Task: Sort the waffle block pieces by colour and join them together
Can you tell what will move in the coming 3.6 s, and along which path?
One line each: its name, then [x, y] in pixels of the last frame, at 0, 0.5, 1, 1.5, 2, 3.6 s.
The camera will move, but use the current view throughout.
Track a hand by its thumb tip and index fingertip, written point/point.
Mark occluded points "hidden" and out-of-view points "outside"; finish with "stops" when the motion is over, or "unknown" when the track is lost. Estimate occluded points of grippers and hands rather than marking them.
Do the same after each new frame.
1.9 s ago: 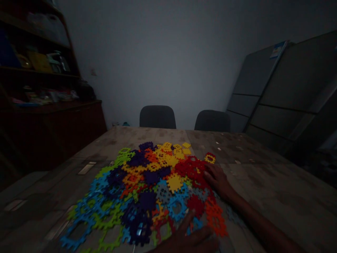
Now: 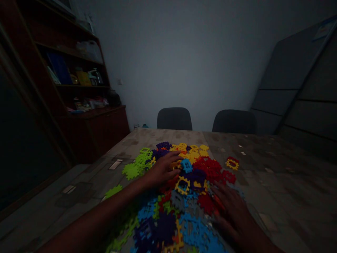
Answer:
pile of colourful waffle blocks: [174, 191] [173, 188] [169, 188] [164, 185] [164, 186] [164, 183]
purple open-frame waffle piece: [197, 180] [216, 194] [216, 194] [205, 191] [205, 193] [248, 203]
purple waffle piece stack: [154, 233] [152, 228] [151, 223] [143, 212] hidden hidden
yellow open-frame waffle piece: [232, 164] [232, 164] [232, 164] [232, 164] hidden [218, 163]
left hand: [179, 170]/[183, 160] outside/[176, 228] outside/[199, 248] outside/[189, 235] outside/[155, 225] [152, 204]/[167, 190]
right hand: [215, 217]/[211, 191] [195, 242]/[187, 206] [236, 214]/[233, 193] [214, 197]/[212, 181] unknown

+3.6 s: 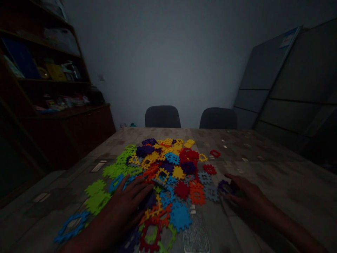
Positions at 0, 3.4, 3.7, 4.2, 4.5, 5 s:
purple open-frame waffle piece: [226, 188] [238, 196] [236, 196] [237, 195] [236, 195] [230, 190]
purple waffle piece stack: hidden [136, 208] [136, 208] [131, 224] [128, 234] [128, 216]
solid purple waffle piece: [147, 202] hidden [204, 249] [205, 246] stops
right hand: [227, 195]/[221, 177] [244, 206]/[228, 182] [235, 207]/[225, 182] [236, 200]/[229, 183] [237, 198]/[229, 183] [230, 195]/[225, 178]

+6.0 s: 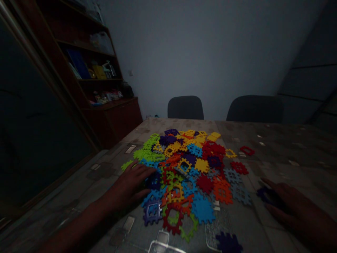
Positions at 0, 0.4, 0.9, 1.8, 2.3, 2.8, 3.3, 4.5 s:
purple open-frame waffle piece: [267, 195] [267, 195] [268, 195] [267, 195] [267, 196] [267, 195] [266, 195] [274, 199]
purple waffle piece stack: [153, 197] [151, 198] [145, 207] [141, 212] [146, 221] [142, 222] [149, 216] [243, 216]
left hand: [148, 186]/[156, 171] [140, 181]/[146, 175] [137, 200]/[141, 185] [142, 217]/[140, 188] [149, 230]/[146, 195] [136, 233]/[134, 200] [152, 219]/[148, 190] [229, 227]/[242, 188]
right hand: [268, 201]/[260, 182] [268, 202]/[260, 183] [267, 202]/[259, 184] [268, 202]/[260, 185] [269, 203]/[261, 185] [269, 202]/[260, 185] [268, 201]/[261, 185] [277, 213]/[267, 179]

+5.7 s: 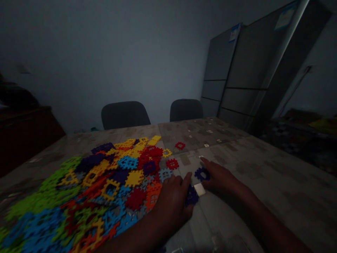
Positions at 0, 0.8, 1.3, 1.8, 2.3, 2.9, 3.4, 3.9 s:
purple open-frame waffle piece: [203, 175] [202, 170] [208, 165] [214, 161] stops
purple waffle piece stack: [191, 195] [188, 179] [193, 175] [203, 163] stops
left hand: [188, 207]/[191, 174] [186, 187]/[188, 163] [191, 181]/[191, 159] [205, 169]/[201, 154] stops

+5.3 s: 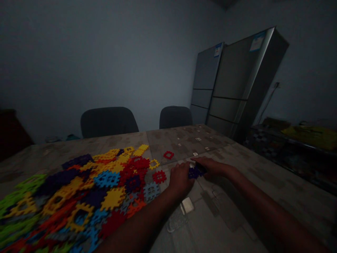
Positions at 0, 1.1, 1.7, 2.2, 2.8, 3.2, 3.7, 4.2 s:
purple four-hole waffle piece: [133, 183] [133, 183] [133, 183] [131, 186] [147, 247] [147, 247] [150, 246] [145, 249]
solid purple waffle piece: [95, 198] [95, 198] [95, 198] [95, 198] [95, 198] [95, 198] [90, 203] [99, 196]
left hand: [195, 177]/[191, 165] [193, 184]/[190, 167] [98, 246]/[112, 229] outside outside [91, 251]/[108, 226] [74, 218]/[90, 203] [96, 205]/[104, 190]
right hand: [208, 176]/[190, 160] [207, 177]/[195, 160] [163, 196]/[148, 185] [129, 194]/[122, 192] [149, 231]/[141, 228] outside/[134, 237] outside/[138, 225] outside/[132, 224]

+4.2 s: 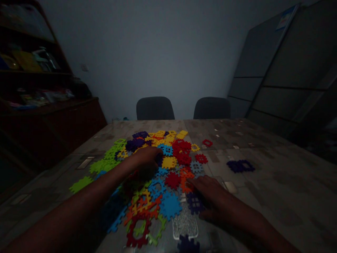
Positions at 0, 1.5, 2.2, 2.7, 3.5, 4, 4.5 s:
solid purple waffle piece: [189, 245] [189, 245] [189, 245] [186, 248] outside outside [186, 248]
purple four-hole waffle piece: [195, 202] [203, 208] [203, 208] [202, 208] [207, 206] stops
solid purple waffle piece: [158, 160] hidden [171, 232] [174, 240] [182, 245] [188, 250] [185, 240]
left hand: [158, 165]/[162, 157] [160, 163]/[159, 160] [171, 241]/[184, 221] outside/[187, 220] outside/[196, 223] outside/[203, 228] outside/[192, 211]
right hand: [205, 219]/[186, 183] [208, 190]/[198, 189] [209, 193]/[199, 190] [204, 218]/[194, 186] [215, 222]/[195, 187] stops

